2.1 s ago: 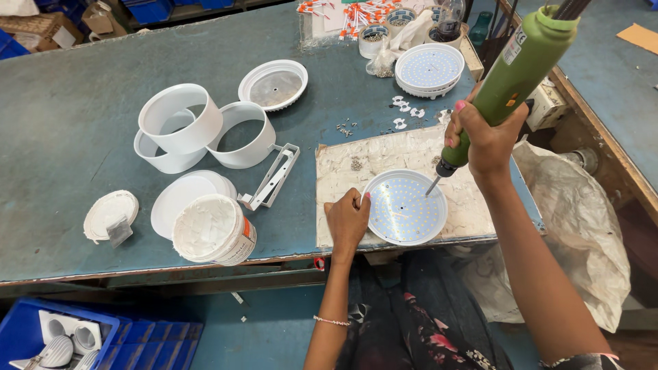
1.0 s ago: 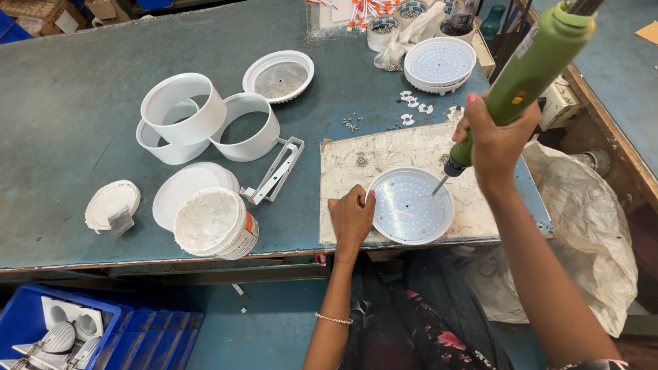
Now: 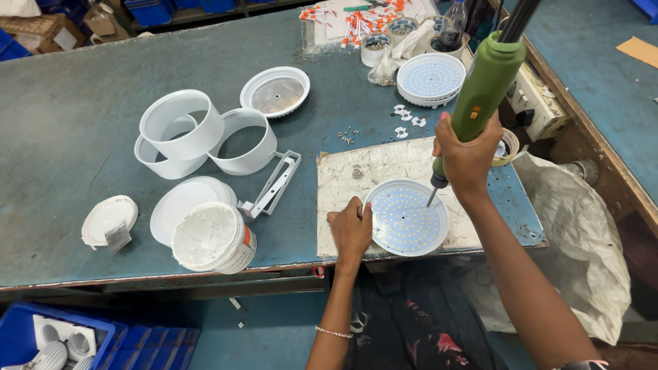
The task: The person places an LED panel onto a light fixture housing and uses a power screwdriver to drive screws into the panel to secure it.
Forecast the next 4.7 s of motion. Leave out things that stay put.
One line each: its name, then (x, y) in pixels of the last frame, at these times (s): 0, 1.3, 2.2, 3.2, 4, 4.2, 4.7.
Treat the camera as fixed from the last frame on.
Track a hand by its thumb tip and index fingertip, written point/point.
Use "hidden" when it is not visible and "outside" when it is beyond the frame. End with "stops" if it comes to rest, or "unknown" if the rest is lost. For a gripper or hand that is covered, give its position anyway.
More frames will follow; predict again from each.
green power screwdriver: (478, 101) (437, 91) (395, 85) (512, 146) (509, 149) (511, 149) (499, 154)
right hand: (440, 115)/(457, 108) (400, 106)/(410, 109) (369, 104)/(382, 95) (462, 155)/(471, 161) (461, 154)/(473, 161) (461, 156)/(470, 164) (447, 168)/(460, 166)

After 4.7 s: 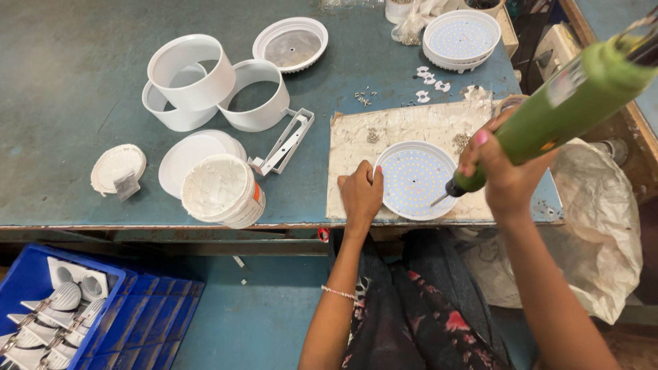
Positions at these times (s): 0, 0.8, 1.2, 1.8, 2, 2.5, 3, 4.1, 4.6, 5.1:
green power screwdriver: (545, 118) (638, 121) outside outside outside outside outside outside stops
round white housing with LED panel: (415, 181) (421, 182) (401, 183) (360, 60) (359, 51) stops
round white housing with LED panel: (462, 36) (462, 36) (462, 36) (462, 36) (462, 36) (463, 18) (438, 160) (410, 189) stops
left hand: (380, 168)/(372, 181) (382, 170)/(374, 183) (359, 173)/(352, 190) (335, 65)/(331, 70) (357, 54)/(331, 49) (470, 40)/(474, 39) (425, 210)/(433, 206) (389, 186)/(377, 167) (386, 181)/(377, 168) (397, 181)/(383, 172)
right hand: (481, 132)/(496, 130) (499, 115)/(507, 118) outside outside (657, 130)/(655, 120) outside outside (440, 198)/(444, 180) (433, 208)/(441, 181) (435, 205)/(442, 185)

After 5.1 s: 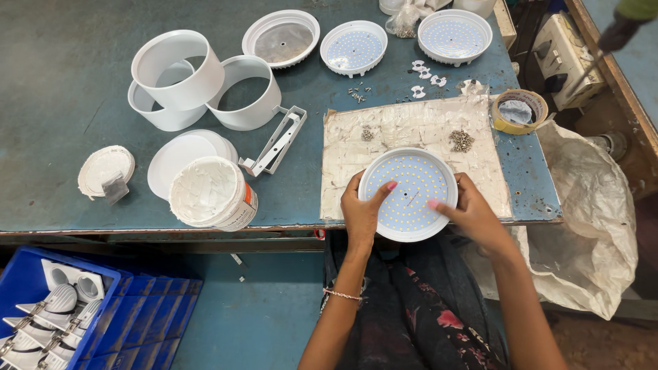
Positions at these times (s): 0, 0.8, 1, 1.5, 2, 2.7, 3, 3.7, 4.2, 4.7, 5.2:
green power screwdriver: (627, 18) (627, 18) (627, 18) (627, 18) (627, 18) (627, 18) (627, 18) (627, 18) (627, 18) outside (568, 42)
left hand: (393, 182)/(379, 172) (385, 182)/(376, 171) (383, 180)/(377, 173) (387, 172)/(381, 178) (383, 181)/(379, 173) (386, 178)/(380, 175) (382, 178)/(378, 174) (384, 177)/(378, 172) (362, 127)/(355, 127) (363, 119)/(360, 121) (431, 183)/(423, 168)
right hand: (431, 205)/(439, 184) (434, 198)/(436, 187) (431, 205)/(436, 190) (426, 215)/(438, 183) (433, 206)/(434, 189) (430, 211)/(433, 189) (432, 206)/(433, 191) (433, 210)/(432, 185) (576, 79)/(620, 55) outside (648, 32)/(541, 54)

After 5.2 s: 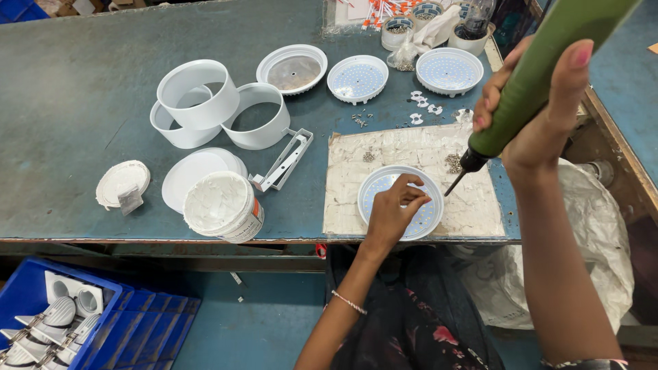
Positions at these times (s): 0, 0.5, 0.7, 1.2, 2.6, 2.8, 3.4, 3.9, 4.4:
green power screwdriver: (535, 74) (564, 86) (578, 83) (640, 66) (550, 60) (518, 73) (502, 73) (484, 70) (514, 63)
left hand: (428, 198)/(420, 184) (429, 203)/(422, 183) (431, 202)/(426, 183) (432, 204)/(428, 187) (415, 184)/(426, 155) (404, 187)/(426, 162) (389, 183)/(385, 160) (371, 187)/(367, 184) (370, 186)/(366, 185)
right hand: (589, 66)/(514, 83) (608, 91)/(521, 99) (614, 89)/(523, 98) (629, 74)/(524, 94) (534, 78)/(478, 86) (506, 87)/(464, 94) (493, 86)/(457, 97) (477, 85)/(446, 97) (510, 77)/(467, 86)

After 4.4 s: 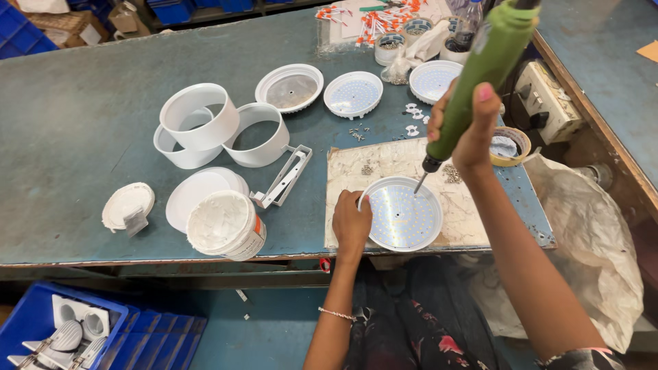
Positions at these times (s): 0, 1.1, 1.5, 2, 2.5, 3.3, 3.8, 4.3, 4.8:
green power screwdriver: (479, 82) (545, 105) (551, 110) (555, 113) (553, 115) (531, 129) (520, 138) (509, 150) (526, 126)
left hand: (366, 197)/(363, 197) (384, 164)/(386, 162) (433, 225)/(427, 205) (432, 224)/(424, 201) (428, 224)/(421, 201) (381, 224)/(364, 197) (376, 214)/(364, 198) (367, 202)/(366, 197) (359, 193)/(357, 198)
right hand: (489, 90)/(451, 98) (589, 120)/(509, 127) (604, 132)/(512, 132) (600, 144)/(510, 137) (593, 148)/(509, 139) (555, 155)/(490, 154) (531, 165)/(477, 156) (509, 179)/(464, 164) (547, 152)/(482, 144)

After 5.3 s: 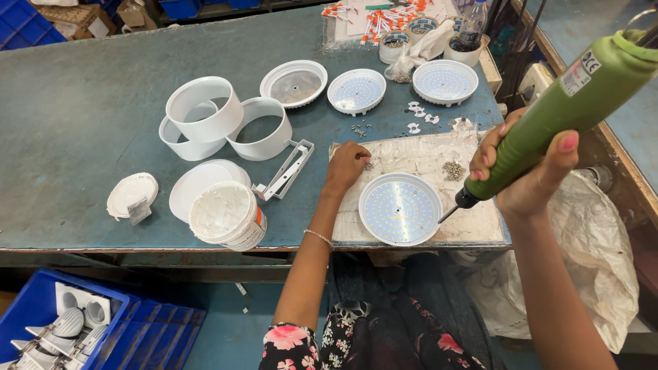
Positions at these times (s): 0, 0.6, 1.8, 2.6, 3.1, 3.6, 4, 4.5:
green power screwdriver: (550, 115) (541, 118) (517, 102) (515, 93) (487, 91) (488, 81) (442, 88) (428, 91)
left hand: (369, 160)/(367, 158) (375, 162)/(371, 159) (390, 216)/(384, 205) (396, 216)/(384, 201) (372, 204)/(366, 198) (384, 204)/(375, 198) stops
right hand: (584, 144)/(507, 142) (564, 149)/(495, 146) (566, 135)/(477, 129) (549, 120)/(469, 123) (514, 107)/(454, 113) (508, 108)/(452, 112) (449, 99)/(416, 112) (431, 101)/(405, 117)

